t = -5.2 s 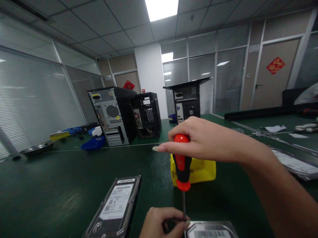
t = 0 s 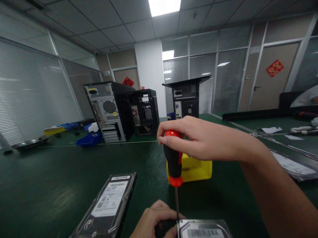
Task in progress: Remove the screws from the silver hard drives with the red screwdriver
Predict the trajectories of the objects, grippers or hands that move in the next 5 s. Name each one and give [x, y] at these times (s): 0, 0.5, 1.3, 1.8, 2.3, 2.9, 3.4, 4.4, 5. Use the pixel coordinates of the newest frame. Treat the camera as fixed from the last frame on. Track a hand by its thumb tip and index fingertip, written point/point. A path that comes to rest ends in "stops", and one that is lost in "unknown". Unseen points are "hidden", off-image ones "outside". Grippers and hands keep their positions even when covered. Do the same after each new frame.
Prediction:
red and black screwdriver: [175, 171] [175, 174] [174, 175] [181, 177] [179, 177] [179, 181] [176, 179] stops
left hand: [177, 232]/[186, 222] [179, 228]/[186, 223] [177, 227]/[185, 221] [178, 226]/[186, 222] [183, 223]/[185, 220] [181, 221]/[184, 226] [182, 221]/[185, 224] [183, 222]/[183, 217] [183, 220]/[183, 223]
right hand: [163, 143]/[165, 150] [153, 152]/[171, 152] [158, 153]/[174, 155] [162, 149]/[183, 151] [158, 135]/[180, 150] [158, 158]/[173, 164] [151, 161]/[156, 166] [157, 166]/[158, 165] [156, 178]/[168, 166]

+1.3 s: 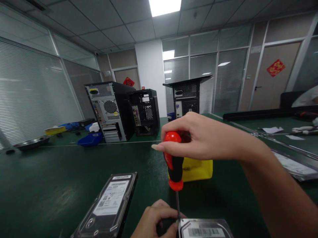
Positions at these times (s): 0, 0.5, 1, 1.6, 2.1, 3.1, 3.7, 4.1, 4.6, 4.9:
red and black screwdriver: [175, 175] [182, 176] [180, 176] [181, 180] [177, 178] [175, 179] [176, 178] [178, 172] [177, 177] [178, 179]
left hand: [178, 226]/[186, 220] [179, 225]/[187, 221] [184, 222]/[186, 220] [182, 221]/[185, 226] [183, 220]/[186, 224] [184, 221]/[184, 216] [184, 219]/[184, 223] stops
right hand: [160, 153]/[175, 155] [163, 148]/[185, 150] [159, 135]/[181, 150] [160, 157]/[174, 163] [153, 160]/[158, 165] [160, 165]/[160, 164] [159, 176]/[170, 165] [154, 156]/[175, 152] [157, 152]/[162, 160] [156, 163]/[161, 166]

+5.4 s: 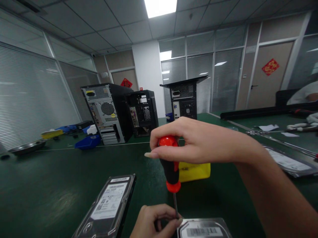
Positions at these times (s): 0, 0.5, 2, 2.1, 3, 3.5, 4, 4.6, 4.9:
right hand: [148, 157]/[157, 162] [149, 158]/[159, 160] [152, 168]/[155, 157] [152, 166]/[154, 158] [157, 154]/[144, 146] [153, 153]/[172, 151] [158, 153]/[168, 151] [159, 152]/[164, 155] [153, 159]/[167, 162]

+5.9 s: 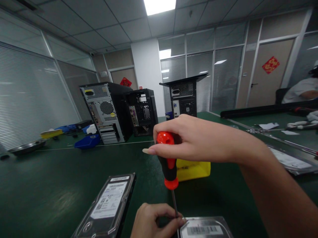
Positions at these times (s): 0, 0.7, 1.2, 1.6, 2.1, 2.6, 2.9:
left hand: [184, 219]/[183, 226] [181, 221]/[172, 184] [180, 226]/[161, 175] [180, 226]/[171, 182] [180, 221]/[174, 185] outside/[184, 202] [185, 237]/[186, 217]
right hand: [150, 158]/[168, 155] [146, 160]/[166, 157] [158, 155]/[170, 153] [163, 154]/[164, 150] [150, 161]/[151, 163] [152, 156]/[147, 160] [154, 156]/[154, 159]

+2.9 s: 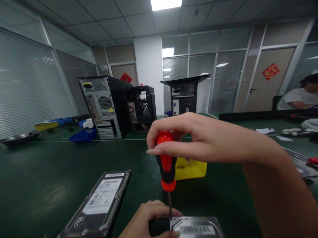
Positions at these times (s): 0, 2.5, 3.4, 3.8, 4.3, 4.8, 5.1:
left hand: [178, 237]/[180, 217] [172, 206]/[177, 222] [167, 200]/[176, 220] stops

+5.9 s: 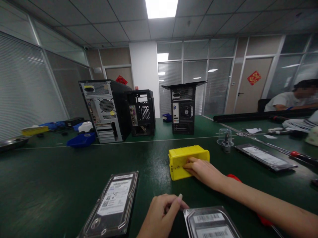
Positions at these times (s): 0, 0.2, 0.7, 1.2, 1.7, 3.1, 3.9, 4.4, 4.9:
left hand: [182, 194]/[190, 212] [182, 195]/[190, 213] [182, 195]/[190, 213] [186, 204]/[188, 211] [185, 205]/[187, 211] [187, 206]/[188, 214] [186, 202]/[188, 213] [182, 198]/[189, 213] [190, 212]/[190, 212]

